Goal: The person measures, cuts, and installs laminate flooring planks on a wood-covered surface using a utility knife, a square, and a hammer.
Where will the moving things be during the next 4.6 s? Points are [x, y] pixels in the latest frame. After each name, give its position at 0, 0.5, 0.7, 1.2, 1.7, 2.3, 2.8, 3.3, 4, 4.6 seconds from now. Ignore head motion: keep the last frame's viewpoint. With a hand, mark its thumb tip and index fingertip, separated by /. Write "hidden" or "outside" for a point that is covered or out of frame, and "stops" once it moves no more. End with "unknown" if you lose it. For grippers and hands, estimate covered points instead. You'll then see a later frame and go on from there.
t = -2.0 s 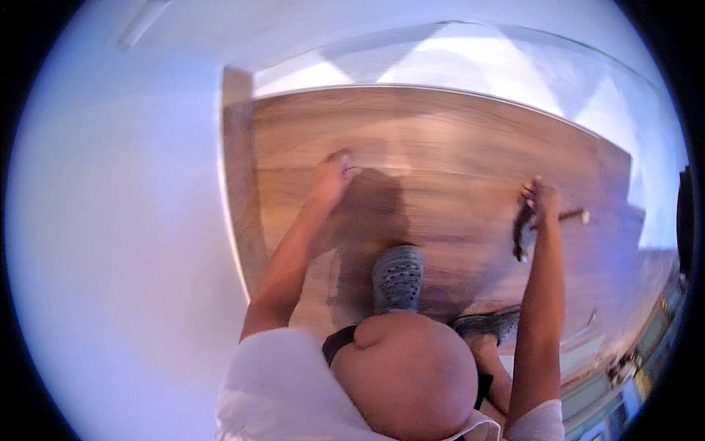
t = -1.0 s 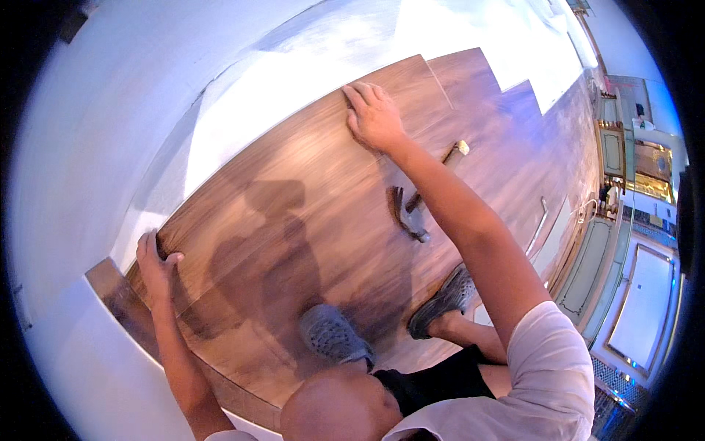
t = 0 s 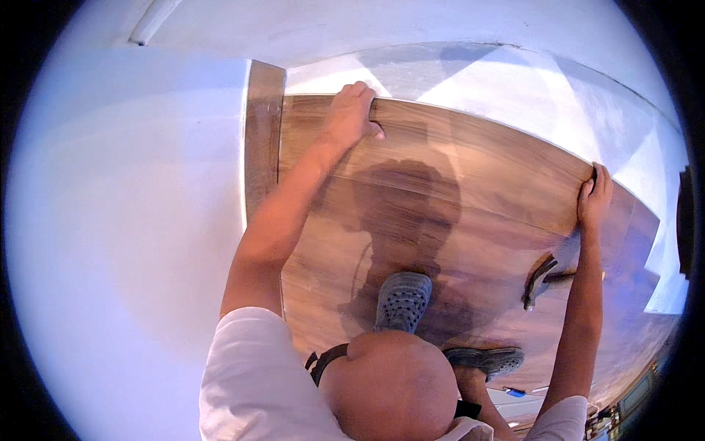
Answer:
metal try square: [568, 376] [568, 376] [568, 376] [568, 376] [568, 376] [568, 376] [568, 377] [575, 369] [315, 229] [271, 129]
long wood-grain laminate plank: [463, 154] [467, 159] [467, 162] [474, 154] [498, 147] stops
left hand: [379, 132]/[373, 97] [381, 134]/[375, 99] [380, 135]/[374, 97] [385, 130]/[379, 94] [406, 122]/[399, 89] [411, 154]/[415, 128] [388, 187]/[410, 167] [491, 276]/[505, 261] [329, 216]/[330, 211] [271, 138]/[271, 140]
right hand: [593, 179]/[598, 162] [594, 182]/[598, 166] [595, 179]/[599, 165] [580, 179]/[586, 163] [564, 330]/[570, 313] [467, 378]/[466, 377] [537, 365]/[534, 371] [543, 361]/[547, 357] [535, 207]/[544, 201] [508, 178]/[508, 168]

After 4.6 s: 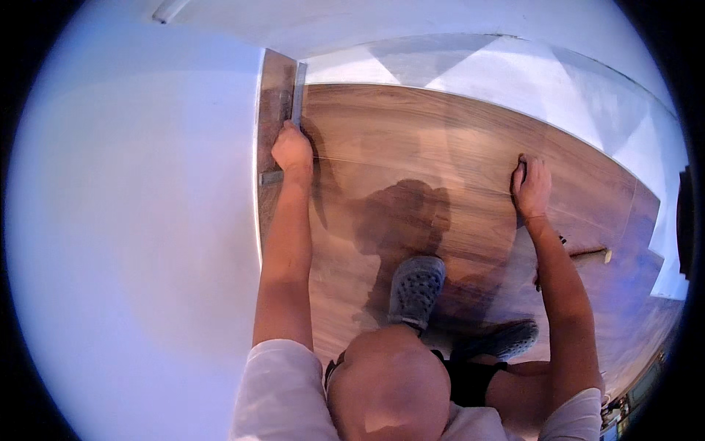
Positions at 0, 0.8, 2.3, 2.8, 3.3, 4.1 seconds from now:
metal try square: [295, 116] [300, 105] hidden [370, 247] [422, 220] [496, 177]
long laminate plank with gray underside: [570, 410] [570, 410] [570, 410] [570, 410] [554, 413] [579, 429]
left hand: [292, 129]/[291, 130] [288, 125]/[287, 131] [384, 176]/[382, 175] [417, 177]/[415, 175] [501, 187]/[496, 181] [480, 185]/[477, 176]
right hand: [522, 167]/[523, 157] [523, 169]/[524, 158] [512, 205]/[515, 198] [517, 411]/[516, 414] [491, 392]/[484, 398] [500, 413]/[493, 419]

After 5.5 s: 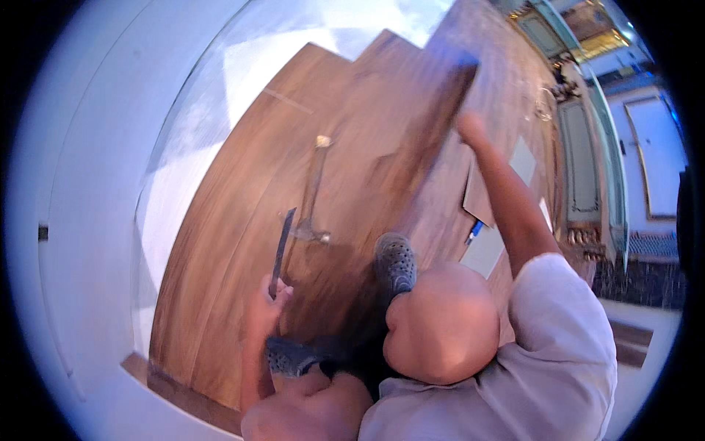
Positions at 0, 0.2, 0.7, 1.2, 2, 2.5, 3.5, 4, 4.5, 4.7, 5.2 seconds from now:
metal try square: [280, 259] [289, 249] [278, 241] [201, 295] [154, 365] [219, 377] [186, 335] [184, 325] [185, 321] [188, 328] [186, 328]
long laminate plank with gray underside: [432, 138] [412, 135] [369, 158] [342, 184] [218, 175] [195, 166] [186, 195] [186, 190] [191, 194] [195, 195] [196, 199]
left hand: [293, 290]/[285, 288] [312, 280]/[298, 273] [295, 250]/[285, 257] [238, 299]/[234, 302] [164, 361]/[170, 354] [230, 374]/[235, 376] [194, 335]/[175, 338] [195, 331]/[176, 333] [201, 332]/[184, 332] [199, 336]/[182, 336] [196, 338]/[178, 336]
right hand: [459, 125]/[465, 127] [412, 107]/[415, 109] [372, 110]/[377, 117] [414, 132]/[409, 135] [251, 75]/[251, 69] [208, 123]/[208, 122] [197, 152]/[196, 155] [198, 154]/[198, 158] [197, 168]/[205, 170] [194, 175]/[203, 178] [190, 180]/[205, 183]

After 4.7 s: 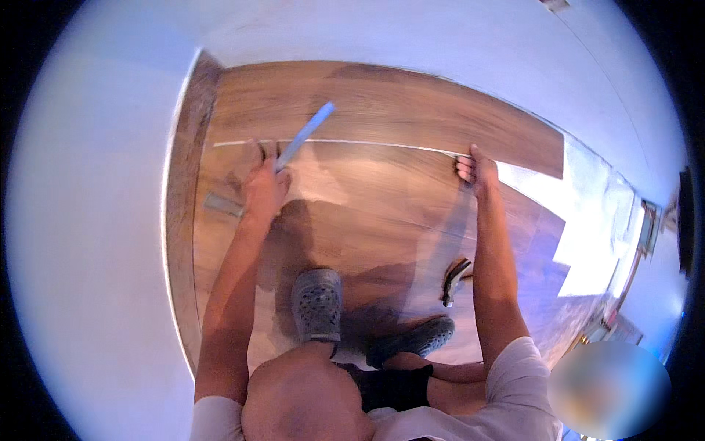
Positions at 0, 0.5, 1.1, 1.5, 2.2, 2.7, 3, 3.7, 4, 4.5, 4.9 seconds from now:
metal try square: [289, 154] [290, 151] [283, 156] [218, 210] [207, 197] [207, 197] [218, 225] [240, 272] stops
long laminate plank with gray underside: [408, 108] [405, 110] [392, 98] [409, 99] stops
left hand: [285, 175]/[273, 145] [282, 171]/[273, 141] [282, 174]/[268, 146] [218, 225]/[210, 217] [207, 213]/[202, 216] [208, 214]/[203, 216] [221, 241]/[217, 244] [269, 164]/[268, 141] [269, 152]/[278, 130] [282, 136]/[295, 119] [298, 125]/[308, 110]
right hand: [474, 146]/[468, 153] [472, 144]/[467, 159] [326, 168]/[326, 143] [330, 168]/[328, 142] [330, 167]/[327, 144] [330, 168]/[328, 144] [330, 167]/[329, 143] [328, 165]/[331, 140] [305, 162]/[307, 146] [429, 313]/[429, 311] [414, 385]/[414, 384]

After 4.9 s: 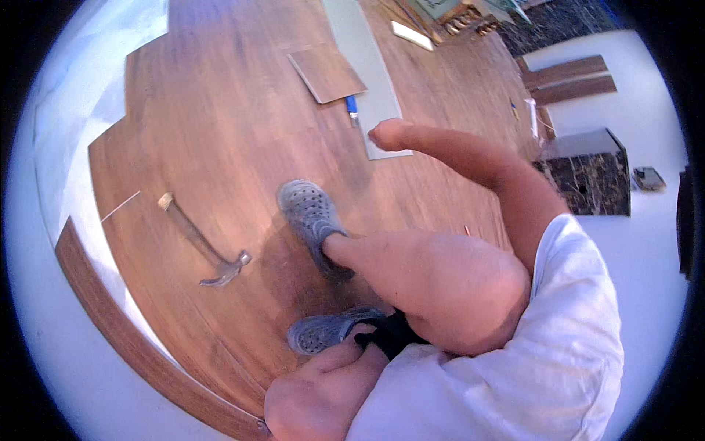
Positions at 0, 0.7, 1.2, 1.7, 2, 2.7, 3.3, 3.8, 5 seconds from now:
blue utility knife: [351, 108] [332, 120] [301, 146] [208, 337] [282, 423] [277, 424] [279, 432] [237, 405] [166, 340]
left hand: [245, 399]/[233, 397] [264, 422]/[255, 420] [255, 416]/[249, 420] [238, 411]/[238, 419] [235, 414]/[237, 414] [235, 415]/[236, 415] [240, 410]/[239, 413] [242, 411]/[240, 416] [249, 414]/[245, 420]
right hand: [377, 143]/[376, 138] [340, 111]/[335, 106] [352, 209]/[349, 203] [210, 328]/[201, 331] [267, 402]/[261, 405] [273, 412]/[260, 419] [273, 417]/[266, 424] [226, 393]/[226, 396] [156, 336]/[153, 339]

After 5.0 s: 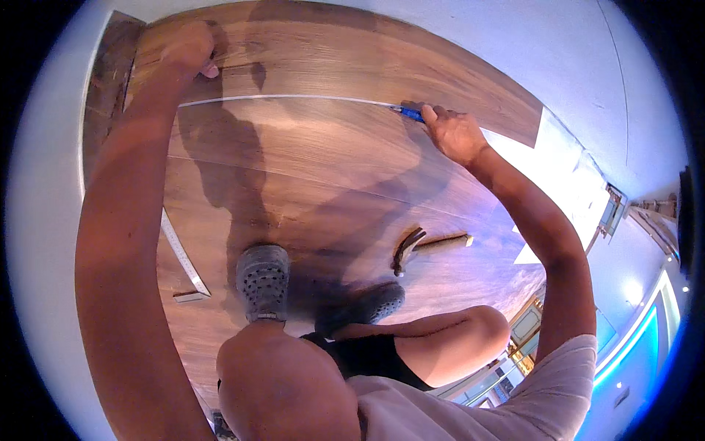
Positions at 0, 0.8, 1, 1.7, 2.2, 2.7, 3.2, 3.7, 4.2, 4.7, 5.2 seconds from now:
blue utility knife: [411, 114] [288, 119] [175, 114] [167, 110] [315, 99] [427, 119] [346, 228] [333, 241] [333, 241] [333, 241] hidden
long wood-grain laminate plank: [336, 138] [336, 138] [336, 138] [336, 138] [336, 138] [336, 138] [336, 138] [325, 129] [330, 129] [348, 158] [405, 217]
left hand: [209, 74]/[201, 46] [220, 58]/[211, 43] [224, 51]/[218, 42] [228, 49]/[225, 39] [217, 53]/[213, 41] [204, 54]/[199, 41] [209, 66]/[203, 42] [159, 122]/[134, 122] [154, 133]/[143, 140] [173, 159]/[180, 140] [340, 272]/[338, 227]
right hand: [433, 125]/[431, 111] [311, 129]/[313, 110] [205, 126]/[195, 115] [173, 108]/[177, 84] [333, 107]/[324, 87] [439, 135]/[444, 125] [352, 239]/[358, 220] [390, 188]/[380, 183] [403, 177]/[400, 175] [434, 223]/[433, 216] [470, 263]/[467, 255]

